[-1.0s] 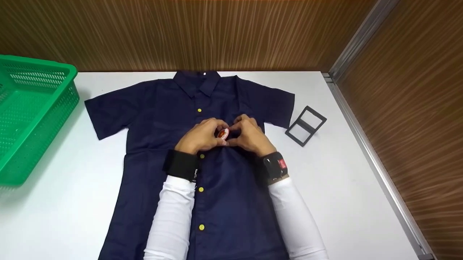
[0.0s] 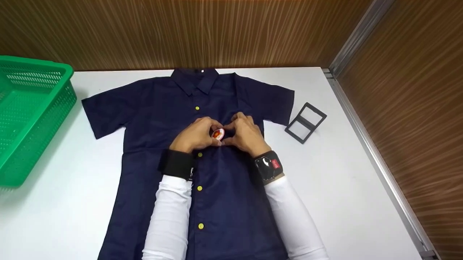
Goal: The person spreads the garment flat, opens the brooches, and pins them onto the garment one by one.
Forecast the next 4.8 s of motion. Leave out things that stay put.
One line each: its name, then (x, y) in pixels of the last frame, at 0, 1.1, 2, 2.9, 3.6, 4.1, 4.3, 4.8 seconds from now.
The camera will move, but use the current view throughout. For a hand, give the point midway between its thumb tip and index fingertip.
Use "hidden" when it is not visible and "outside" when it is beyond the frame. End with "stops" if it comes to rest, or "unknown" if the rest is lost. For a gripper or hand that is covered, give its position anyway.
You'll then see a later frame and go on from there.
round white brooch with red-orange design: (218, 134) (219, 131) (224, 126) (225, 131) (226, 127) stops
left hand: (226, 134) (227, 131) (230, 125) (232, 130) stops
right hand: (225, 134) (223, 136) (227, 135) (229, 134) (232, 125) stops

